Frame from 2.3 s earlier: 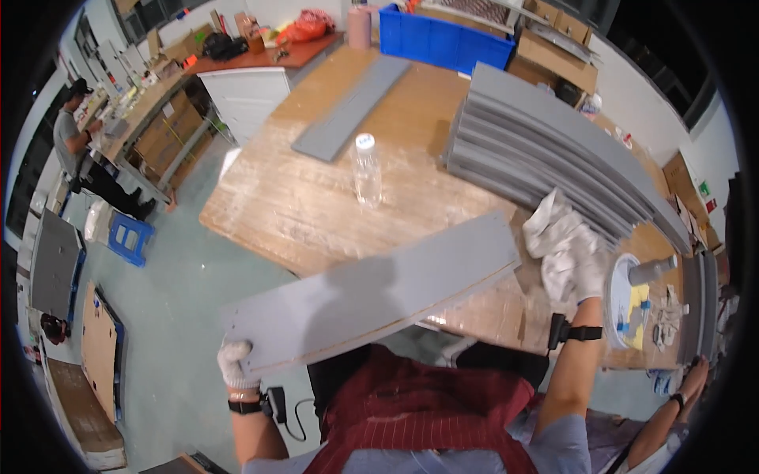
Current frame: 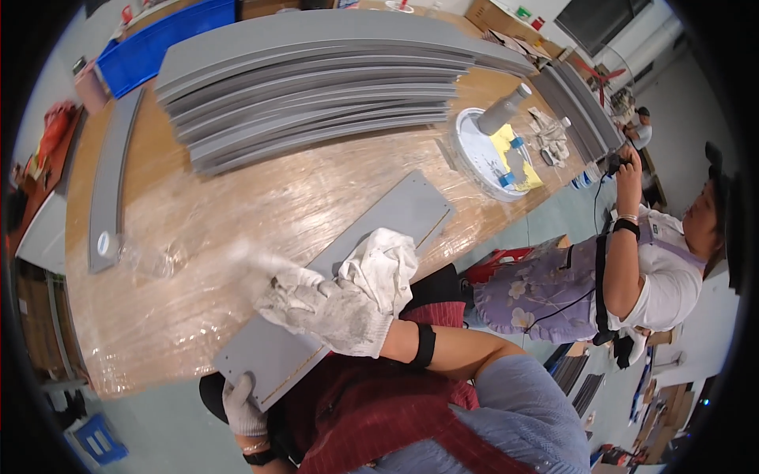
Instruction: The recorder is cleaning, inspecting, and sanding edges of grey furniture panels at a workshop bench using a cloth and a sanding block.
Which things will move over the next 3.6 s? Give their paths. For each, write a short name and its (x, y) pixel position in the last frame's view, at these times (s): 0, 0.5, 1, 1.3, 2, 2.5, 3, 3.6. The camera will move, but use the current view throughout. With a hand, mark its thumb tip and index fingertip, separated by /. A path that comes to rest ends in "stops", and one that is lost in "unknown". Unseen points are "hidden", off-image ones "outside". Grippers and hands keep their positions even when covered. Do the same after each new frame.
long grey panel with groove: (338, 263) (318, 291) (229, 437) outside (97, 342) (116, 320) (93, 266) (100, 215)
white cloth: (379, 267) (444, 177) (414, 163) stops
left hand: (247, 375)/(247, 357) (212, 406)/(203, 384) outside unknown
right hand: (324, 293)/(295, 275) (432, 149)/(436, 136) (299, 329)/(262, 252) (299, 423)/(292, 356) (130, 358)/(143, 328) (158, 330)/(165, 333) (283, 249)/(282, 254) (306, 258)/(298, 253)

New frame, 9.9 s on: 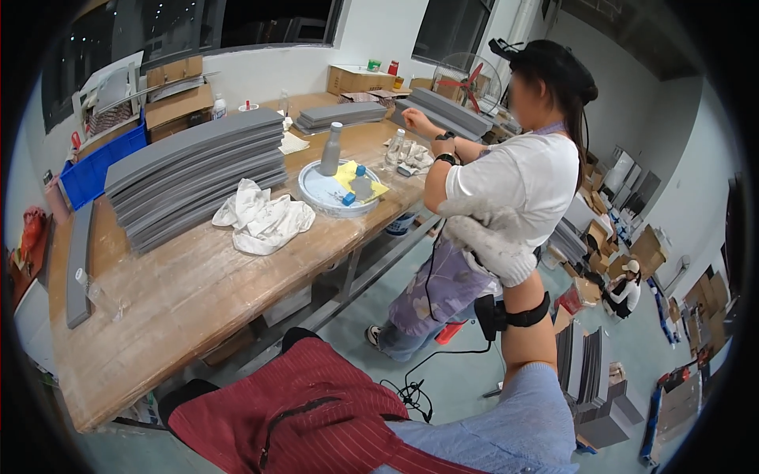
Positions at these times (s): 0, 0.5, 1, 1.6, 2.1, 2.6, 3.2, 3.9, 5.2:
left hand: (306, 465)/(294, 457) outside/(278, 468) (273, 464)/(267, 461) (269, 468)/(263, 468) outside outside/(250, 473) outside (239, 472)/(235, 472) (116, 440)/(127, 445)
right hand: (453, 223)/(442, 213) (288, 248)/(287, 241) (256, 227)/(255, 230) (266, 218)/(272, 224) (308, 293)/(288, 262) (298, 293)/(287, 258) (297, 294)/(287, 260) (296, 294)/(285, 257) (280, 293)/(279, 272)

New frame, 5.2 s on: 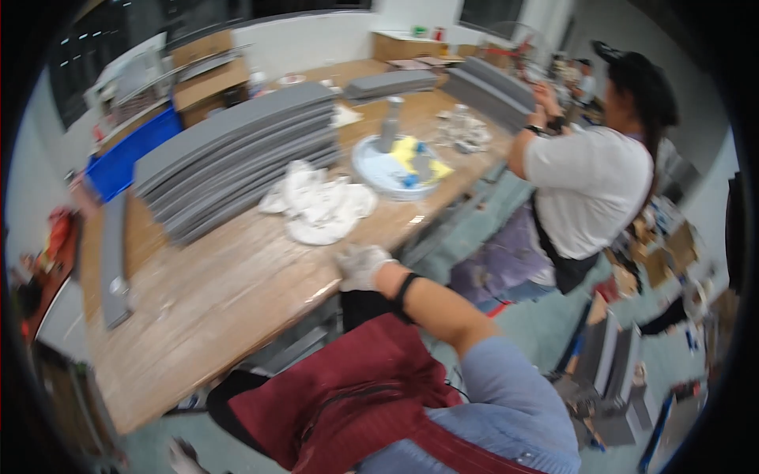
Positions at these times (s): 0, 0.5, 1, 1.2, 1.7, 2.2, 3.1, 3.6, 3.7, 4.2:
long grey panel: (228, 122) (228, 122) (228, 122) (233, 123) (242, 121) (233, 130) (243, 137) (274, 232) (269, 249) (262, 263)
left hand: (164, 433)/(174, 436) (87, 240)/(92, 231) (160, 195)/(142, 185) (155, 193)/(145, 184) (150, 185)/(159, 201) (152, 190)/(163, 194) (138, 224)/(138, 219) (161, 358)/(168, 347) (169, 359)/(177, 352) (183, 344)/(189, 344)
right hand: (345, 284)/(343, 260) (520, 216)/(513, 195) (457, 202)/(453, 198) (431, 202)/(429, 200) (428, 214)/(425, 212) (393, 203)/(391, 203) (324, 221)/(325, 219) (341, 206)/(340, 204) (348, 210)/(348, 210) (374, 206)/(385, 206)

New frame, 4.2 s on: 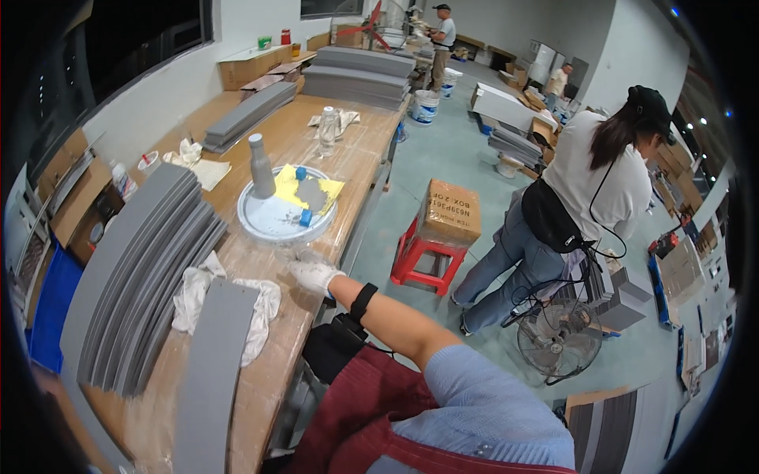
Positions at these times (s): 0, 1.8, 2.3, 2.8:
long grey panel: (211, 385) (229, 409) stops
small sanding pad: hidden (228, 459) (226, 466) outside
right hand: (277, 269)/(288, 259) (249, 458)/(239, 455) (240, 465)/(220, 461) outside

